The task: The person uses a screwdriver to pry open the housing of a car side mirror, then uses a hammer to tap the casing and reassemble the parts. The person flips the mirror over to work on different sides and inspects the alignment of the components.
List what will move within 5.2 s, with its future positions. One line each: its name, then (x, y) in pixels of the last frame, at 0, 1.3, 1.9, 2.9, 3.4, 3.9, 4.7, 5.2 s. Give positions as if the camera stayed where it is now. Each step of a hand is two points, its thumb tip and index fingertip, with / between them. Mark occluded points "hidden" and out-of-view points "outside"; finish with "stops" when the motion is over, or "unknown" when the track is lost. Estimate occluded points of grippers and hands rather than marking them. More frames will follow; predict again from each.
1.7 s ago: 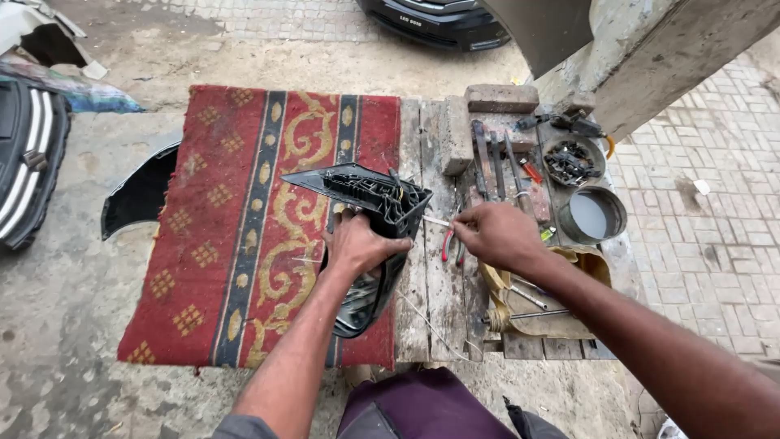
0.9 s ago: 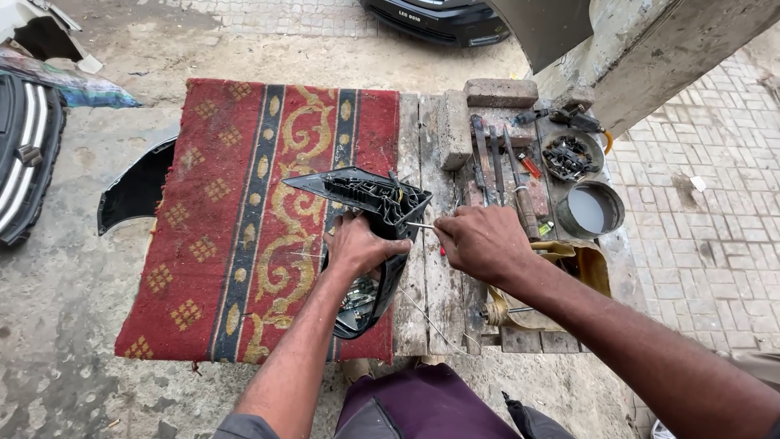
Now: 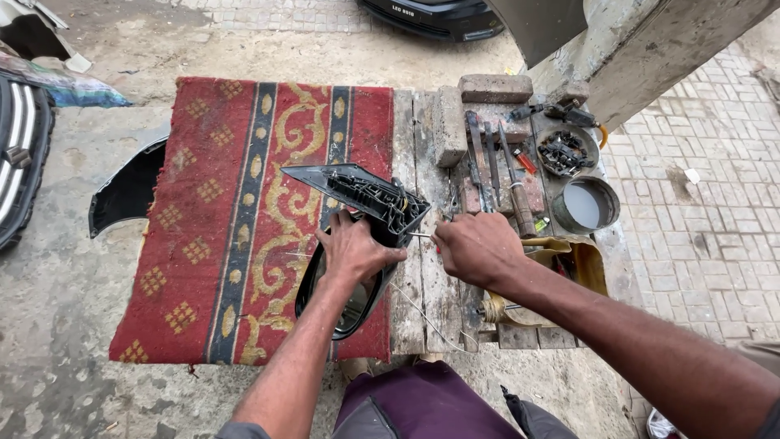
black car side mirror: (360, 238) (358, 236) (359, 228) (376, 237) (388, 228) (378, 227) (414, 237) (400, 221)
red-handled screwdriver: (430, 237) (428, 239) (431, 242) (446, 260) (448, 268) stops
left hand: (414, 255)/(371, 231) (413, 255)/(370, 230) (419, 251)/(378, 223) (414, 265)/(383, 232) (443, 254)/(407, 223) (445, 256)/(404, 215) (429, 235)/(398, 177) (429, 225)/(381, 197)
right hand: (444, 243)/(452, 247) (447, 249)/(455, 254) (437, 247)/(447, 266) (443, 265)/(446, 252) (432, 177)/(430, 194) (446, 172)/(438, 175) (455, 166)/(445, 163) (428, 180)/(431, 194)

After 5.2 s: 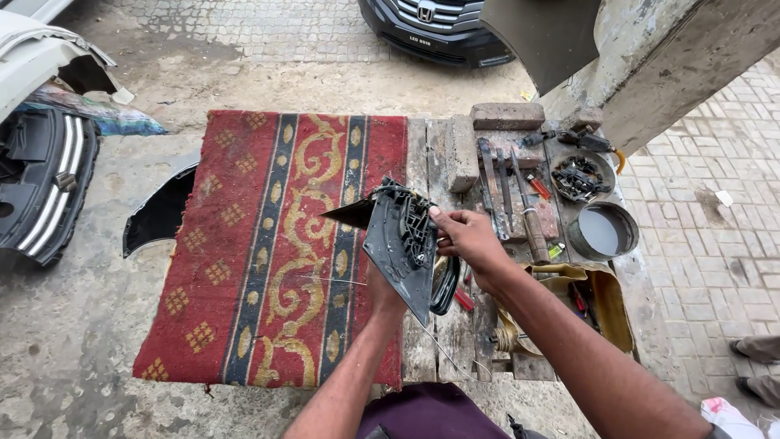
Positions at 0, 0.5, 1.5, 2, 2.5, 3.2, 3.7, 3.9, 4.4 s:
black car side mirror: (405, 246) (401, 244) (380, 247) (392, 255) (346, 245) stops
long iron rod tool with wooden handle: (526, 205) (526, 205) (526, 205) (536, 197) (496, 213) (497, 267) (502, 264) (500, 263) (488, 275)
left hand: (432, 251)/(387, 223) (367, 242)/(369, 243) (373, 240)/(364, 236) (387, 257)/(372, 252) (343, 243)/(331, 241) (349, 247)/(335, 250) (359, 245)/(340, 245) (354, 239)/(343, 242) (355, 242)/(345, 248)
right hand: (431, 208)/(436, 220) (430, 228)/(430, 222) (522, 247)/(536, 245) (536, 209)/(536, 225) (500, 252)/(512, 234) (512, 294)/(503, 261) (515, 289)/(508, 252) (511, 288)/(504, 254) (503, 293)/(496, 261)

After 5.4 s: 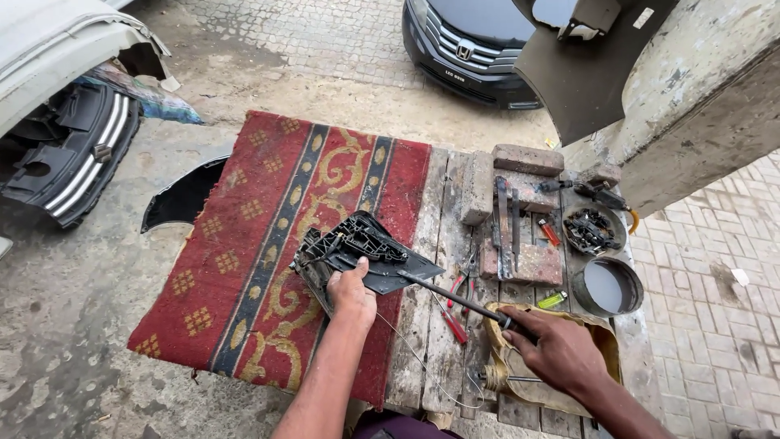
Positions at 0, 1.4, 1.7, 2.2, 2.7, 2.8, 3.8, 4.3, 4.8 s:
long iron rod tool with wooden handle: (486, 313) (487, 289) (500, 289) (498, 290) (490, 291) (497, 291) stops
left hand: (369, 262)/(337, 272) (367, 257)/(356, 260) stops
right hand: (505, 337)/(501, 304) (511, 307)/(498, 285) (525, 307)/(513, 285) (525, 310)/(514, 287) (513, 309)/(501, 288) (521, 310)/(509, 287) (517, 311)/(509, 287) (509, 311)/(503, 287) (516, 312)/(509, 288)

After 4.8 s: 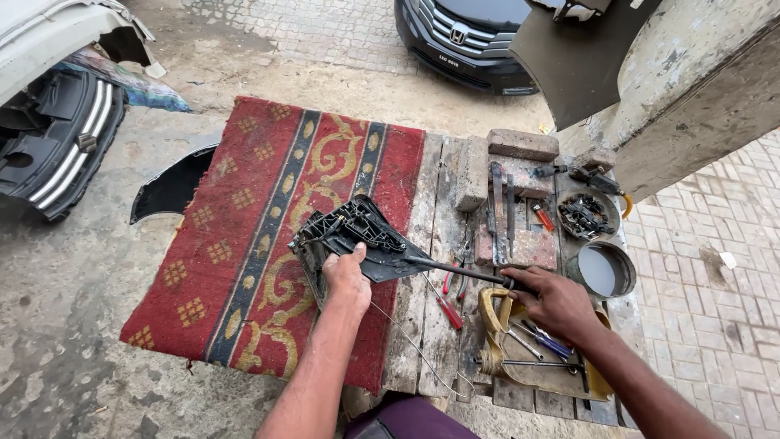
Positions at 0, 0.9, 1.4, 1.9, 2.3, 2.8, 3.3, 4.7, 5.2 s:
black car side mirror: (353, 243) (354, 244) (352, 244) (352, 245) (350, 247) stops
long iron rod tool with wooden handle: (491, 278) (479, 284) (488, 283) (486, 285) (478, 286) (457, 291) (467, 309) (476, 300) (478, 299)
right hand: (510, 297)/(503, 274) (498, 304)/(490, 277) (506, 300)/(501, 275) (506, 305)/(497, 283) (494, 310)/(489, 284) (474, 312)/(471, 287) (483, 335)/(483, 307) (498, 322)/(492, 300) (500, 320)/(492, 297)

